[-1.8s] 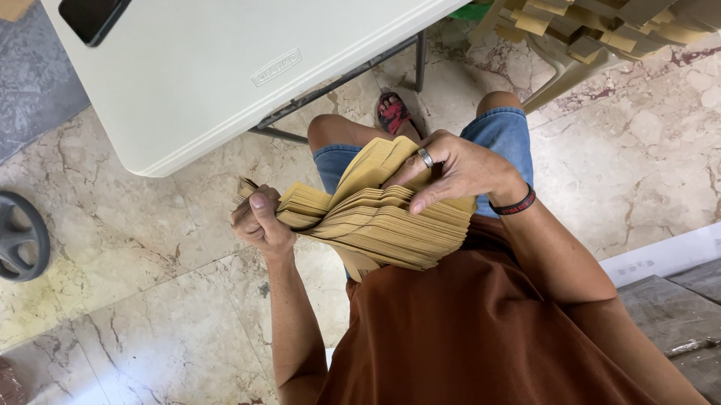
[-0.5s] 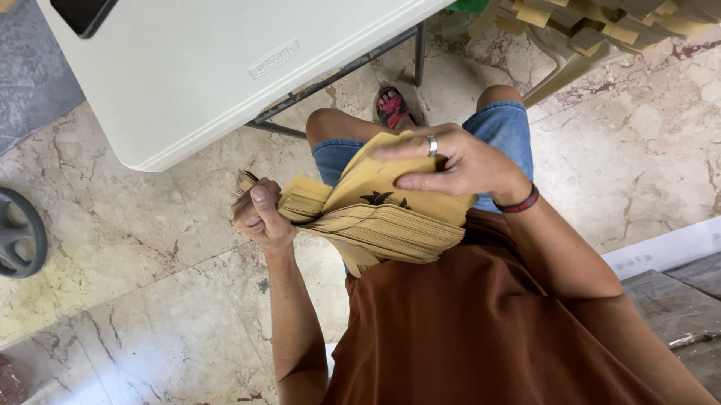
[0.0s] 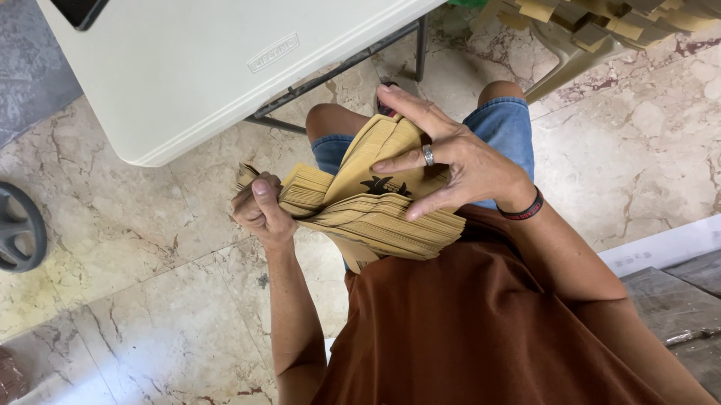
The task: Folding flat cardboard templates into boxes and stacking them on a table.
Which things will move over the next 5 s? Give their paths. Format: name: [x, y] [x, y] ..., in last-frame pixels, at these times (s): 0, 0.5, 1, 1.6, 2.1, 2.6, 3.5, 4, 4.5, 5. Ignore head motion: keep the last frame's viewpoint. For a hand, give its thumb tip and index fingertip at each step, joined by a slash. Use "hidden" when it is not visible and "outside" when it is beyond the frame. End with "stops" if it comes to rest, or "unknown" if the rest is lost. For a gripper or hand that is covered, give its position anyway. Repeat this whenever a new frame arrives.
left hand: [260, 184]/[277, 216] [262, 183]/[277, 216] [266, 183]/[280, 215] [266, 181]/[278, 216] [266, 181]/[277, 217] [268, 180]/[278, 216] [269, 180]/[280, 214] [272, 175]/[278, 214] [273, 179]/[276, 217] [273, 182]/[275, 221]
right hand: [407, 219]/[379, 171] [410, 212]/[382, 169] [407, 172]/[376, 174] [409, 216]/[379, 177] [394, 182]/[374, 167] [400, 229]/[372, 182] [397, 201]/[377, 175] [397, 234]/[365, 183] [395, 222]/[369, 183] [398, 218]/[370, 183]

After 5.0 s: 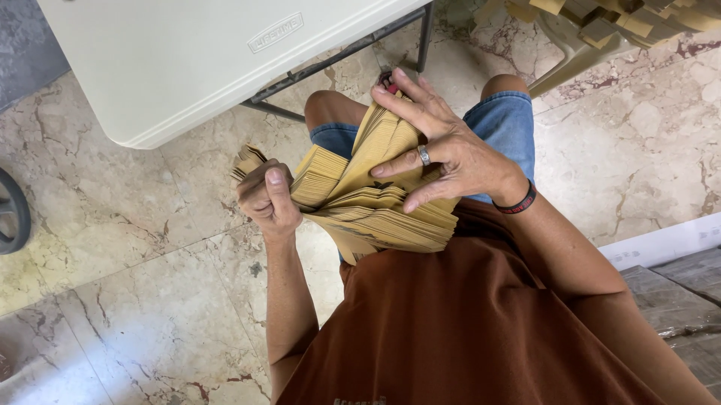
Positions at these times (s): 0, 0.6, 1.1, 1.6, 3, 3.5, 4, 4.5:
left hand: [274, 169]/[274, 209] [277, 161]/[278, 201] [277, 164]/[277, 205] [279, 161]/[281, 201] [283, 157]/[285, 197] stops
right hand: [402, 210]/[374, 172] [404, 190]/[371, 176] [400, 219]/[373, 175] [393, 180]/[361, 175] [390, 177]/[360, 178] [387, 226]/[363, 181] [392, 218]/[366, 180] [393, 216]/[367, 180]

